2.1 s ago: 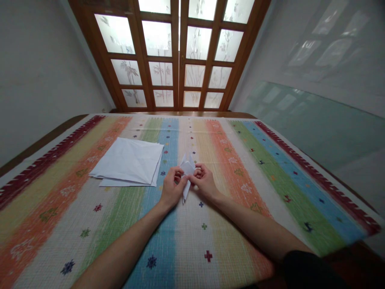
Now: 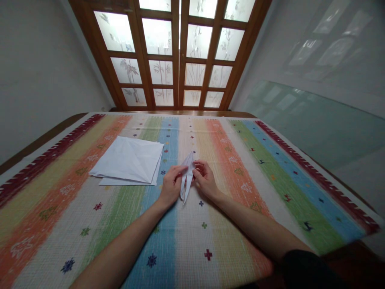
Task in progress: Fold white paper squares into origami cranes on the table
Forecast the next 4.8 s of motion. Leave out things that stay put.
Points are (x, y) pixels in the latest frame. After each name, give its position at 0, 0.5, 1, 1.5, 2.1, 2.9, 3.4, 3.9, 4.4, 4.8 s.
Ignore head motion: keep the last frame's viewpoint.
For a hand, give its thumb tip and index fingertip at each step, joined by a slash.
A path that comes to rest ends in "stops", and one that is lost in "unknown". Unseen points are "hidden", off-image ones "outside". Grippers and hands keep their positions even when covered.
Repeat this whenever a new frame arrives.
left hand: (181, 175)/(186, 168) (181, 175)/(183, 167) (183, 175)/(176, 174) (185, 174)/(179, 173) (178, 176)/(184, 178) (182, 177)/(179, 177) (177, 177)/(180, 169) (187, 189)/(182, 169) (176, 172)/(180, 174) (181, 169)/(175, 163)
right hand: (192, 171)/(194, 164) (185, 179)/(189, 176) (189, 174)/(193, 170) (191, 172)/(195, 171) (196, 172)/(194, 177) (187, 176)/(189, 178) (190, 174)/(187, 175) (195, 180)/(185, 171) (192, 175)/(189, 168) (190, 174)/(191, 159)

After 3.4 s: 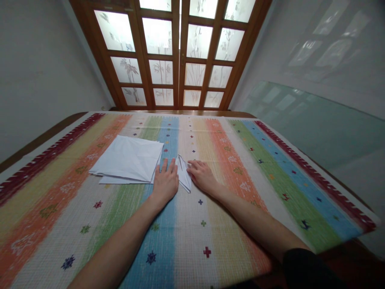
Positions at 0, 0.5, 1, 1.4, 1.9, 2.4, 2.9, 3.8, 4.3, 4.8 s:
left hand: (177, 175)/(179, 168) (186, 188)/(182, 168) (176, 171)/(180, 173) (181, 168)/(175, 162) (177, 169)/(181, 181) (185, 172)/(182, 162) (180, 173)/(186, 177) (183, 172)/(185, 173) (169, 162)/(165, 163) unknown
right hand: (190, 173)/(187, 174) (195, 179)/(185, 171) (191, 174)/(188, 167) (190, 173)/(190, 158) (194, 167)/(194, 169) (194, 166)/(192, 163) (195, 167)/(192, 168) (190, 172)/(189, 166) (188, 176)/(187, 179) (194, 164)/(200, 172)

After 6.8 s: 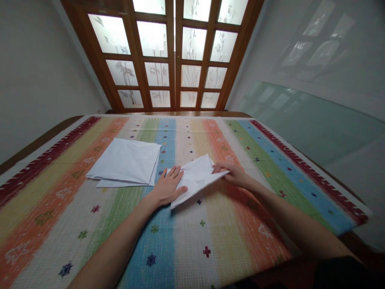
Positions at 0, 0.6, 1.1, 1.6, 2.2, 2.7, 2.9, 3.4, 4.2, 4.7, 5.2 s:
white creased origami paper square: (194, 178) (193, 170) (191, 170) (191, 171) (193, 170) (193, 170) (193, 171) (191, 160) (128, 158) (125, 156) (122, 154)
left hand: (187, 186)/(183, 174) (177, 180)/(173, 164) (189, 191)/(185, 173) (190, 172)/(178, 156) (202, 184)/(200, 166) (203, 198)/(204, 177) (203, 196)/(203, 178) (187, 176)/(189, 177) (125, 177)/(128, 177) (147, 181)/(148, 165) (126, 154)/(118, 135)
right hand: (214, 174)/(216, 177) (207, 163)/(209, 152) (190, 175)/(190, 162) (202, 197)/(199, 177) (210, 213)/(204, 188) (203, 169)/(203, 156) (203, 162)/(204, 152) (216, 152)/(213, 147) (211, 156)/(210, 152) (209, 159)/(208, 153) (234, 145)/(231, 134)

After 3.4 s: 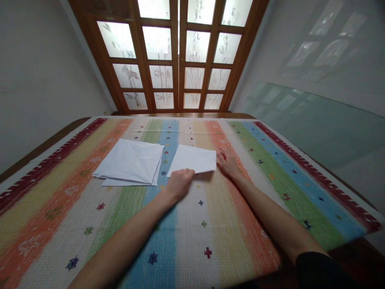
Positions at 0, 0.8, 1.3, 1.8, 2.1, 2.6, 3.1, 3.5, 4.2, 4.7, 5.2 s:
white creased origami paper square: (193, 161) (132, 158) (129, 156) (126, 154) (126, 154) (126, 154) (126, 154) (126, 154) (128, 149) (186, 169) (186, 168)
left hand: (189, 176)/(191, 178) (128, 177)/(131, 176) (150, 181)/(150, 165) (130, 155)/(123, 136) (177, 192)/(176, 161) (181, 203)/(181, 175) (154, 175)/(158, 164) (121, 175)/(129, 167) (123, 162)/(124, 165) (197, 195)/(191, 188) (190, 185)/(184, 167)
right hand: (218, 153)/(216, 148) (213, 158)/(212, 153) (211, 160)/(210, 154) (237, 147)/(234, 135) (212, 183)/(205, 157) (204, 199)/(195, 172) (205, 181)/(201, 170) (207, 177)/(203, 170) (208, 176)/(204, 170) (220, 164)/(220, 153) (188, 186)/(187, 164)

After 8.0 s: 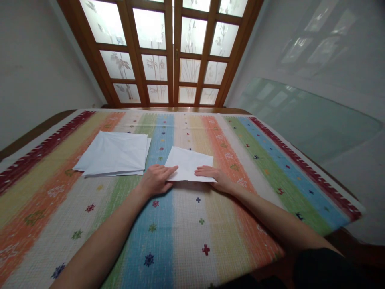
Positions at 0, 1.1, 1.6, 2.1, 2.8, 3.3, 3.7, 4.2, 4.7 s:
white creased origami paper square: (189, 165) (192, 166) (193, 167) (193, 167) (192, 167) (191, 167) (189, 166) (176, 162) (175, 161)
left hand: (173, 180)/(177, 169) (189, 170)/(185, 163) (197, 176)/(195, 160) (197, 176)/(195, 161) (188, 178)/(183, 160) (184, 179)/(185, 165) (187, 182)/(188, 164) (180, 173)/(180, 173) (182, 175)/(181, 173)
right hand: (202, 180)/(194, 177) (193, 184)/(192, 165) (212, 172)/(211, 162) (214, 174)/(209, 167) (206, 187)/(200, 174) unknown

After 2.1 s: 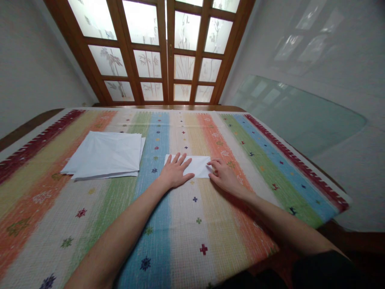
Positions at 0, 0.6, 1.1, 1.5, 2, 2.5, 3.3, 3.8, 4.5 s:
white creased origami paper square: (189, 166) (189, 166) (188, 166) (186, 165) (172, 161) (171, 160) (183, 156) (176, 161) (175, 159)
left hand: (194, 175)/(191, 159) (185, 177)/(179, 159) (181, 178)/(181, 164) (183, 181)/(184, 163) (176, 172)/(176, 173) (178, 174)/(177, 173) (174, 157)/(166, 151) (166, 161)/(161, 150) (176, 170)/(179, 165)
right hand: (211, 172)/(206, 165) (203, 185)/(196, 173) unknown

